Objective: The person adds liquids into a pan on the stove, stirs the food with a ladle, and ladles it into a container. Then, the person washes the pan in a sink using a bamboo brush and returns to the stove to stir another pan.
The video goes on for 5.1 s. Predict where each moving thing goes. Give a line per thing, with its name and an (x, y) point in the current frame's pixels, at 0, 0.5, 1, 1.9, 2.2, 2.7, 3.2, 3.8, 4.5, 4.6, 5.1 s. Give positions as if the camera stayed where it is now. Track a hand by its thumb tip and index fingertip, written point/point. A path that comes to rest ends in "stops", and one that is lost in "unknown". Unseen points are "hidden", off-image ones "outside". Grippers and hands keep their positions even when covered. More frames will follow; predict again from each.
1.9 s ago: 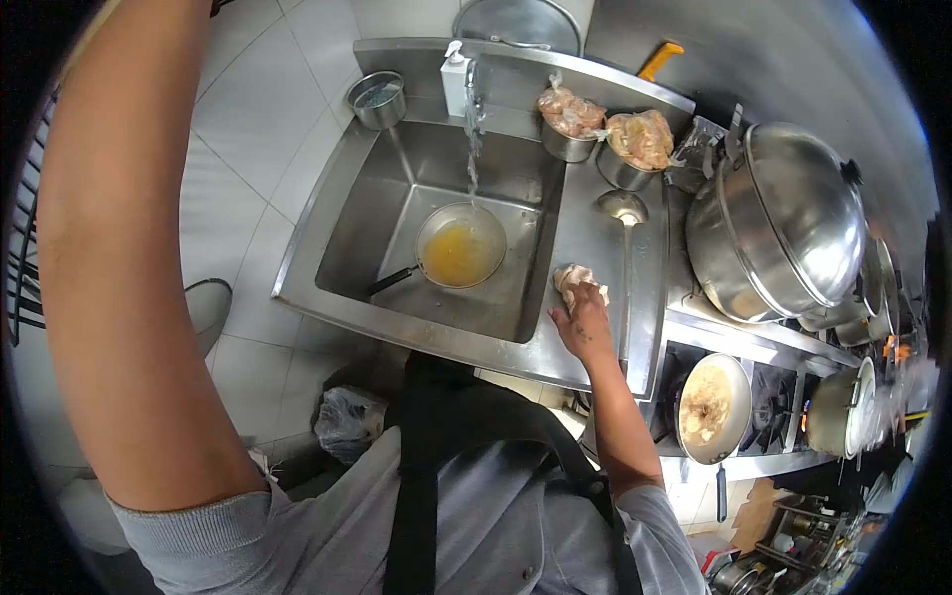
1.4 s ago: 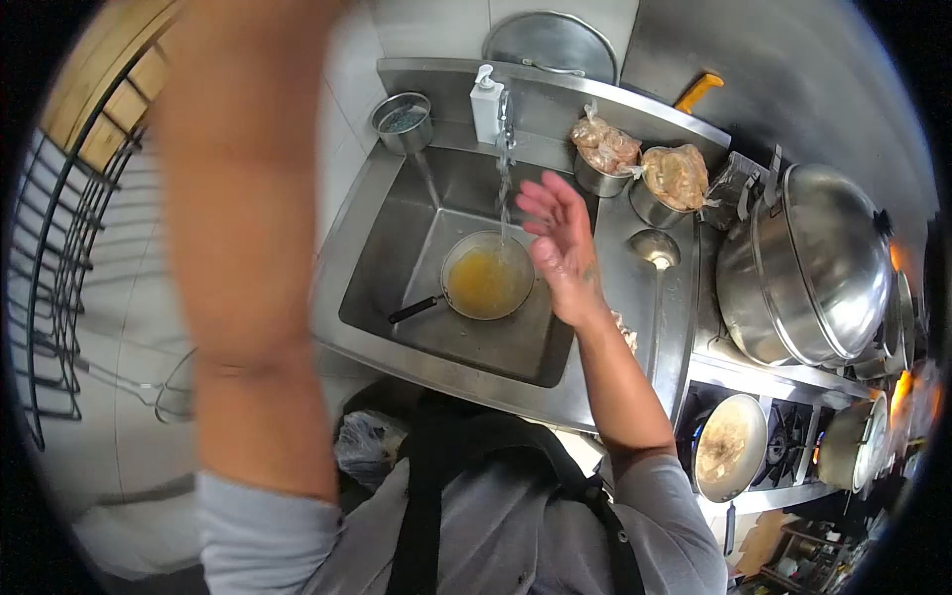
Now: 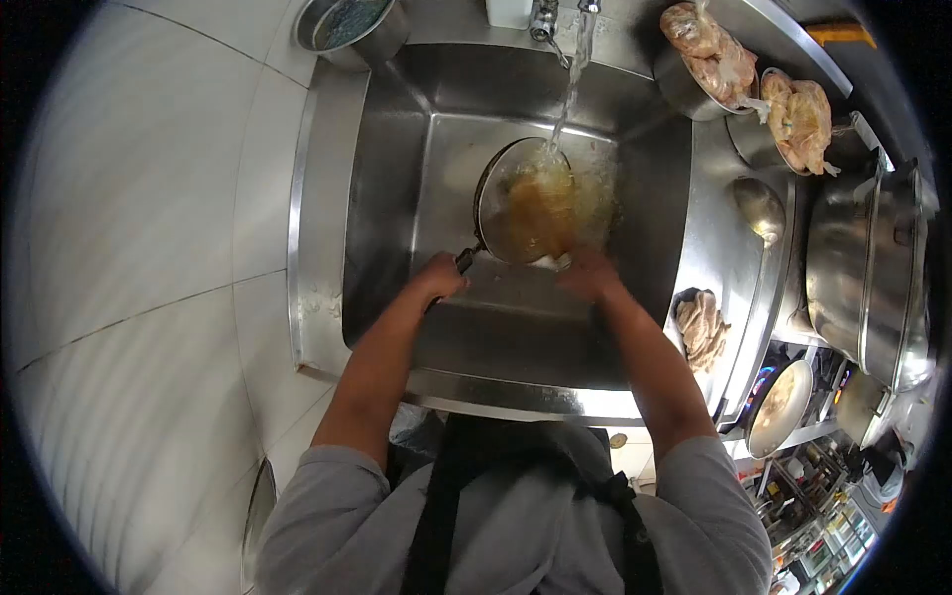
silver wok pan with black handle: (525, 202) (522, 201) (528, 211) (525, 217) (532, 214) (527, 224) (533, 217) (541, 223) (529, 218) stops
bamboo wok brush: (547, 226) (515, 262) (519, 243) (537, 215) (528, 201) (548, 260) (570, 212) (534, 285) (568, 226) (525, 215) (500, 245)
left hand: (469, 285)/(454, 285) (456, 283)/(450, 274) (472, 298)/(464, 299) (471, 301)/(465, 305) (474, 304)/(467, 310) (452, 302)/(448, 306) (457, 295)/(455, 291) (454, 287)/(453, 278) (449, 297)/(445, 297) (456, 300)/(452, 304) (447, 297)/(445, 302)
right hand: (561, 278)/(563, 236) (545, 306)/(540, 273) (544, 283)/(551, 246) (512, 270)/(521, 247) (490, 243)/(507, 222) (548, 300)/(549, 273) (569, 274)/(574, 254) (532, 324)/(539, 287) (553, 272)/(564, 255) (520, 267)/(524, 248) (510, 293)/(514, 266)

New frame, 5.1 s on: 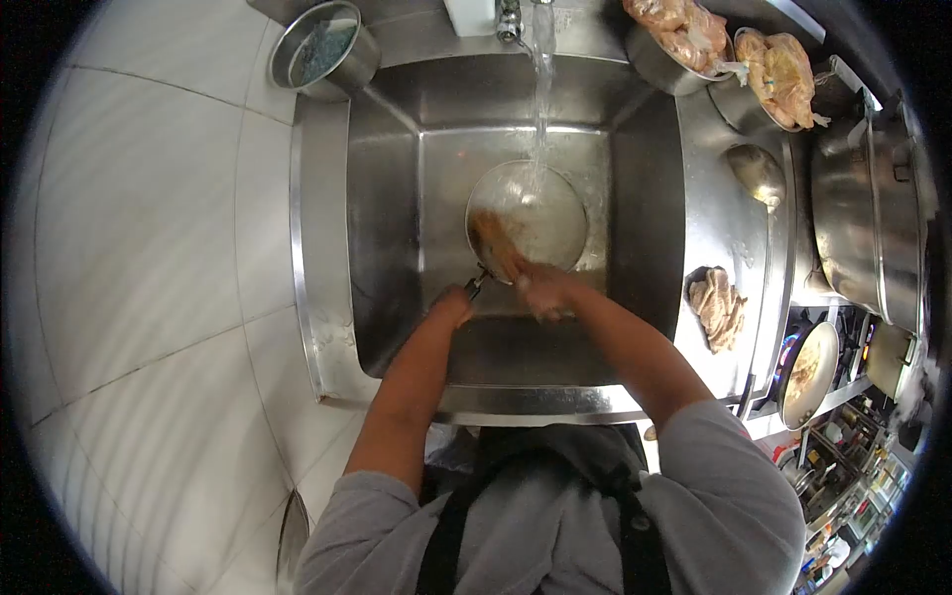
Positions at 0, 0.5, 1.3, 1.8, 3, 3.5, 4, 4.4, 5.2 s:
silver wok pan with black handle: (527, 223) (524, 220) (587, 198) (540, 211) (544, 229) (442, 235) (493, 233) (451, 224) (311, 222)
bamboo wok brush: (503, 253) (497, 262) (705, 303) (699, 314) (558, 217) (709, 281) hidden hidden hidden
left hand: (460, 312)/(458, 318) (466, 322)/(461, 322) (579, 239)/(570, 246) (530, 255)/(522, 268) (500, 362)/(496, 351) (448, 356)/(430, 337) (473, 365)/(456, 358) (434, 380)/(415, 370) (367, 374)/(354, 374)
right hand: (520, 299)/(521, 272) (515, 302)/(514, 255) (708, 392)/(717, 340) (707, 417)/(712, 358) (591, 296)/(580, 234) (778, 565)/(771, 435) unknown

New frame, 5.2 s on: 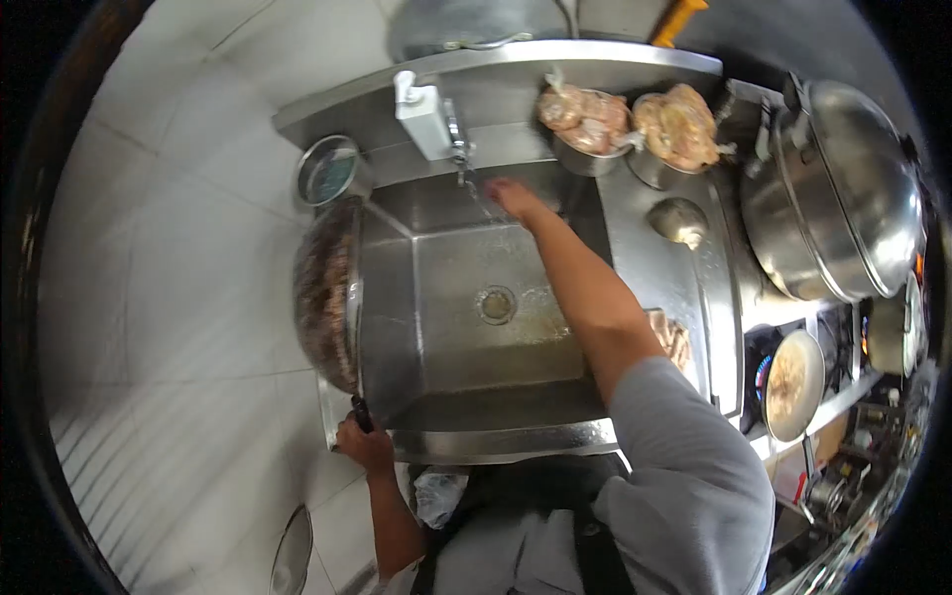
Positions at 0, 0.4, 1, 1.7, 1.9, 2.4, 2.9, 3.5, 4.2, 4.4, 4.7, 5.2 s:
silver wok pan with black handle: (330, 297) (330, 278) (354, 156) (895, 402) (881, 386) (853, 352) (847, 341) (854, 348) stops
long steel ladle: (699, 283) (699, 283) (699, 283) (699, 283) (699, 283) (699, 283) (735, 349) (765, 389) (875, 445) (849, 478) (834, 466) (838, 434)
left hand: (369, 415)/(359, 414) (393, 409)/(380, 408) (676, 460)/(658, 440) (691, 381)/(686, 362) (715, 379)/(708, 360) (683, 422)/(672, 413) (729, 413)/(701, 418) (745, 438)/(737, 442) (665, 412)/(656, 408) (681, 450)/(677, 449) (732, 477)/(733, 476) (811, 473)/(811, 472)
right hand: (484, 192)/(481, 191) (537, 371)/(544, 349) (609, 465)/(619, 430) (822, 490)/(819, 495) (837, 469)/(835, 477) (836, 437)/(836, 442) (832, 425)/(829, 430) (757, 450)/(746, 428) (833, 509)/(829, 507) (829, 512)/(826, 511) (821, 499)/(823, 494) (848, 456)/(849, 443)

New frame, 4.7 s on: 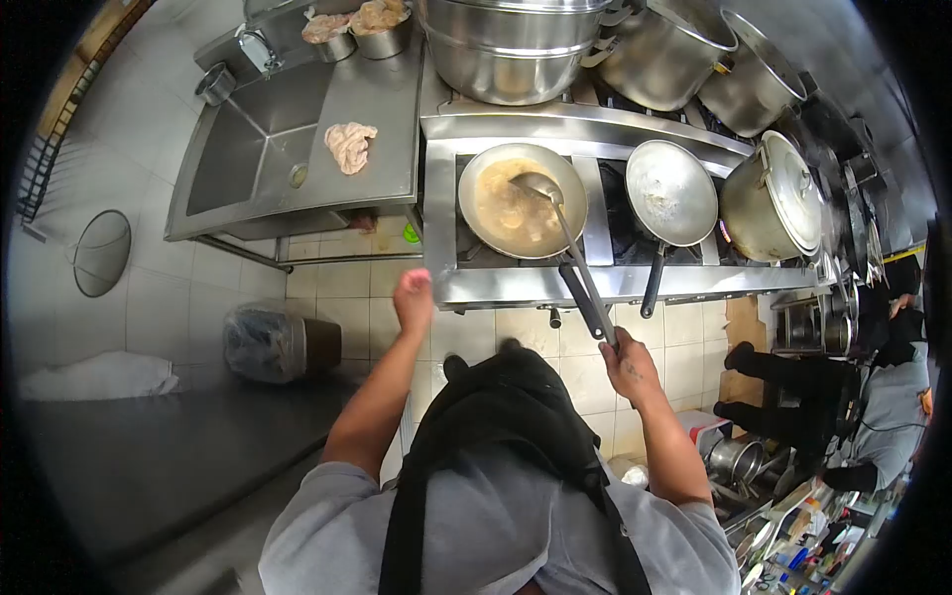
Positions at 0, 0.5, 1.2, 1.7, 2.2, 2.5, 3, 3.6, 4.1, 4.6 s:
long steel ladle: (573, 253) (595, 235) (584, 246) (598, 264) (580, 268) (576, 256) (578, 270) (554, 268) (581, 270) (588, 250)
left hand: (424, 278)/(425, 276) (589, 315)/(599, 324) (566, 326)/(559, 332) (559, 334)/(557, 336) (541, 344)/(539, 337) (527, 344)/(525, 334) (548, 344)/(540, 338) (560, 349)/(560, 343) (550, 345)/(549, 339) (467, 330)/(467, 326)
right hand: (605, 347)/(613, 345) (664, 297)/(662, 279) (646, 310)/(641, 281) (643, 335)/(640, 320) (618, 345)/(621, 319) (604, 330)/(606, 308) (607, 352)/(611, 328) (582, 331)/(582, 319) (614, 358)/(617, 331) (613, 340)/(620, 311)

